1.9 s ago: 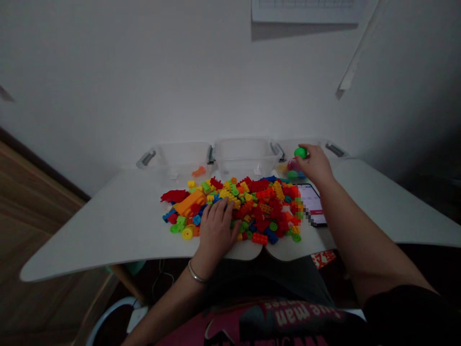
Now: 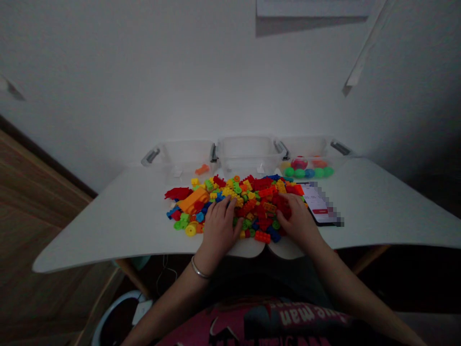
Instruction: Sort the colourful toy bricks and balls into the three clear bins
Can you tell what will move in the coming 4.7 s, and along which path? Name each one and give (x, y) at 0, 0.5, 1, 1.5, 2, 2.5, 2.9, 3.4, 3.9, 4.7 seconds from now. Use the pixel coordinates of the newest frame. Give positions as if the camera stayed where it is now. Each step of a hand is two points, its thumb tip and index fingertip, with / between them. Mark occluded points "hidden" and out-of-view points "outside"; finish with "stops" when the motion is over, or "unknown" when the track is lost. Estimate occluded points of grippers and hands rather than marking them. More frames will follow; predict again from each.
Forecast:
long red toy brick piece: hidden hidden hidden (270, 208) (265, 215) (247, 203) (228, 188) (211, 170) (208, 170) (204, 169)
left hand: (239, 218)/(235, 200) (239, 217)/(236, 201) (239, 217)/(238, 201) (242, 219)/(247, 204) (259, 223)/(265, 206) (243, 210)/(242, 197) (226, 191)/(224, 188) (205, 167)/(206, 171) unknown
right hand: (279, 210)/(277, 195) (278, 208)/(278, 190) (286, 201)/(287, 183) (280, 211)/(284, 191) (270, 220)/(267, 203) (261, 231)/(263, 204) (258, 223)/(257, 202) (261, 223)/(259, 204) (261, 226)/(261, 204) (262, 227)/(261, 203)

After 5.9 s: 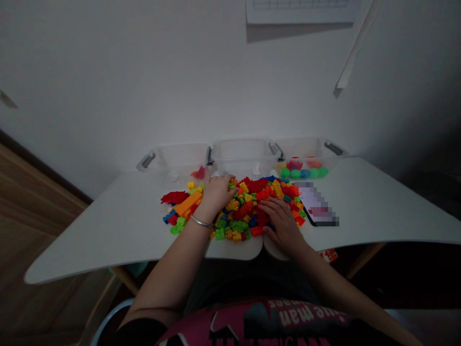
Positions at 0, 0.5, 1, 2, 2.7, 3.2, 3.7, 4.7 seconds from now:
green, orange and yellow brick piece: hidden (234, 184) (230, 176) (186, 148) hidden hidden (186, 176) (186, 176)
left hand: (236, 187)/(233, 178) (234, 189)/(240, 177) (232, 181)/(233, 168) (186, 151)/(185, 140) (200, 164)/(198, 164) (189, 161)/(194, 159) (182, 205)/(183, 198) (190, 210)/(186, 198)

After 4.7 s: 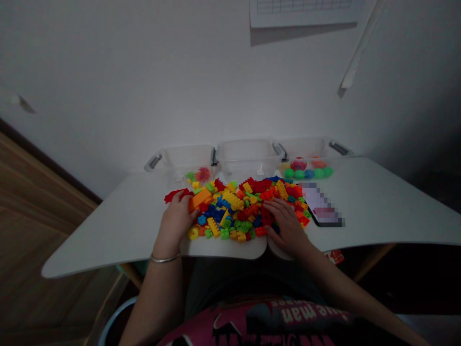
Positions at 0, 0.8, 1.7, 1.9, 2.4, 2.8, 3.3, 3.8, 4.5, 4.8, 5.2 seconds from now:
large orange block: (200, 199) (202, 190) (229, 139) (237, 142) (247, 171) stops
long yellow toy brick piece: (233, 199) (233, 199) (233, 199) (233, 199) (233, 199) (233, 199) hidden hidden (230, 193) (221, 188) (205, 157)
left hand: (197, 209)/(192, 197) (196, 201)/(193, 192) (227, 155)/(220, 147) (232, 154)/(228, 146) (232, 156)/(233, 161) (229, 159)/(232, 155) (236, 208)/(238, 201) (238, 210)/(243, 198) (229, 198)/(227, 190) (221, 191)/(213, 180) (203, 165)/(195, 151)

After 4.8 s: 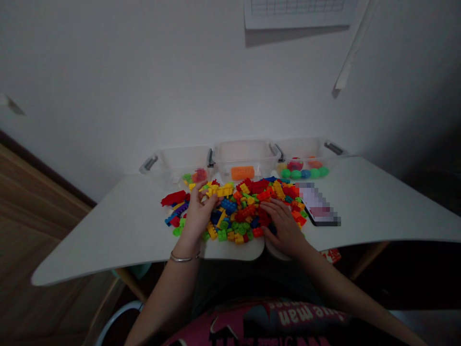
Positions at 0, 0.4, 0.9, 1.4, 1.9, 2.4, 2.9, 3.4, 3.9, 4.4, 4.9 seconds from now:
long yellow toy brick piece: (216, 190) (199, 159) (190, 153) (200, 178) stops
small red toy brick piece: (215, 183) (215, 183) (215, 183) (215, 183) (215, 183) (215, 183) (215, 183) (216, 184) (216, 185) (186, 153) (193, 163)
left hand: (217, 193)/(208, 182) (197, 167)/(189, 153) (187, 159)/(185, 148) (195, 167)/(197, 168) (194, 169)/(190, 154) (217, 190)/(217, 175) (219, 193)/(224, 186) (217, 192)/(222, 184) (210, 190)/(218, 180) (190, 161)/(181, 152) (198, 162)/(192, 165)

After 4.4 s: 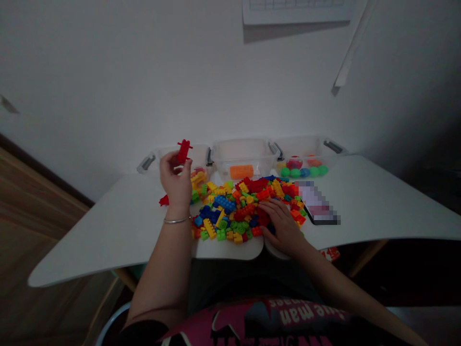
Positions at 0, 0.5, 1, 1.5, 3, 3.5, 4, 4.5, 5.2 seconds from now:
small red toy brick piece: (184, 152) (191, 162) (193, 167) (197, 175) stops
light blue toy brick piece: (225, 203) (225, 203) (225, 203) (225, 203) (209, 176) (187, 151) (198, 159) (199, 171) (199, 171)
left hand: (187, 160)/(178, 151) (196, 161)/(190, 164) (196, 164)/(191, 160) (224, 197)/(232, 192) (208, 175)/(208, 169) (186, 150)/(180, 140) (196, 163)/(200, 157) (198, 164)/(200, 167) (198, 167)/(202, 161)

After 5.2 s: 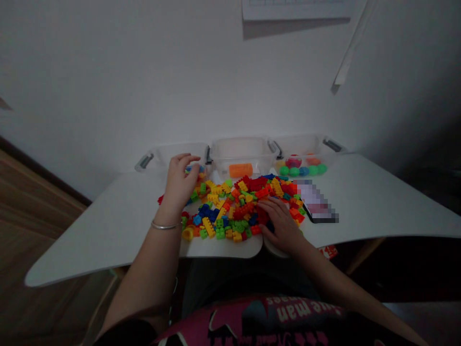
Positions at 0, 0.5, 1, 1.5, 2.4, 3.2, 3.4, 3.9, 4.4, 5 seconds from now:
dark blue toy brick piece: (208, 212) (208, 212) (208, 212) (206, 206) (183, 165) (188, 158) (189, 161) (188, 170) stops
left hand: (196, 165)/(200, 159) (208, 204)/(211, 201) (207, 214)/(206, 199) (206, 210)/(205, 192) (182, 170)/(177, 168) (191, 162)/(191, 150) (193, 163)/(189, 146) (192, 166)/(188, 149) unknown

